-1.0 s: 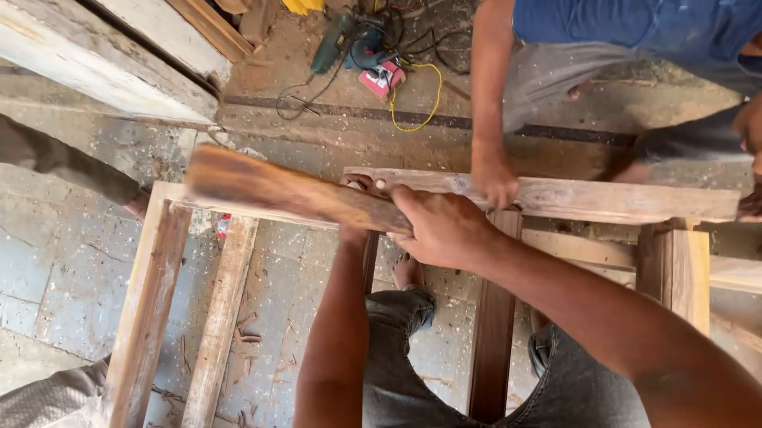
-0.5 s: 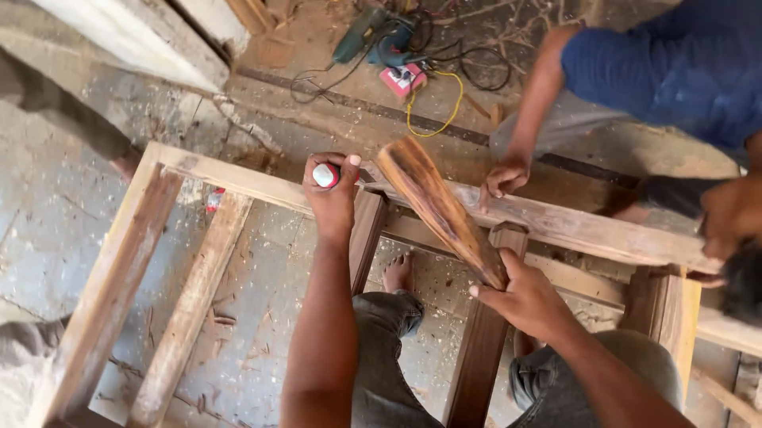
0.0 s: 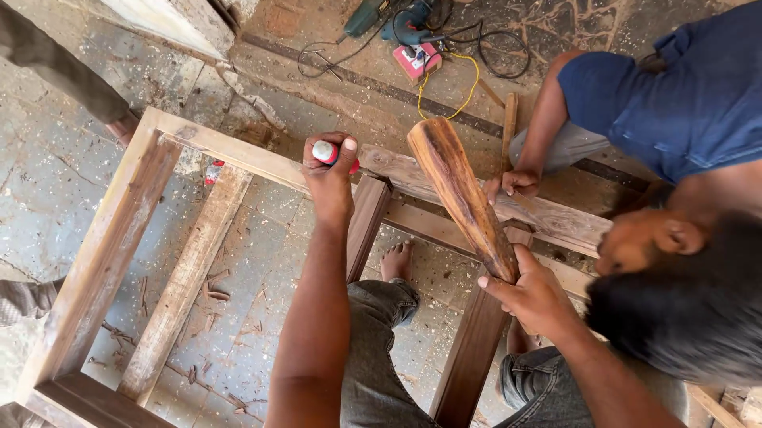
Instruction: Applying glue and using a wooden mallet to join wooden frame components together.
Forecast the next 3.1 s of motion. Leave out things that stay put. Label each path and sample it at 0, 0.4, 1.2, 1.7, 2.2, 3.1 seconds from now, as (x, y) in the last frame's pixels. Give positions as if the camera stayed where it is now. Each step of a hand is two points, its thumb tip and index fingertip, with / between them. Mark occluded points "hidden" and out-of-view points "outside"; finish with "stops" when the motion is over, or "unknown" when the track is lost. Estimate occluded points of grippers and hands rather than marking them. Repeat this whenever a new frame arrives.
wooden club mallet: (462, 197) (455, 199) (455, 196) (451, 195) (441, 188) (298, 125)
red-handled chisel with metal cap: (326, 153) (334, 148) (338, 148) (342, 150) (354, 152) (347, 167)
left hand: (351, 141)/(339, 140) (356, 137)/(347, 135) (367, 140)/(353, 138) (371, 142)/(356, 138) (380, 147)/(362, 143) (372, 162)/(357, 149)
right hand: (480, 281)/(496, 261) (477, 283)/(493, 260) (477, 278)/(492, 255) (473, 276)/(488, 252) (463, 274)/(477, 249) (406, 223)/(388, 151)

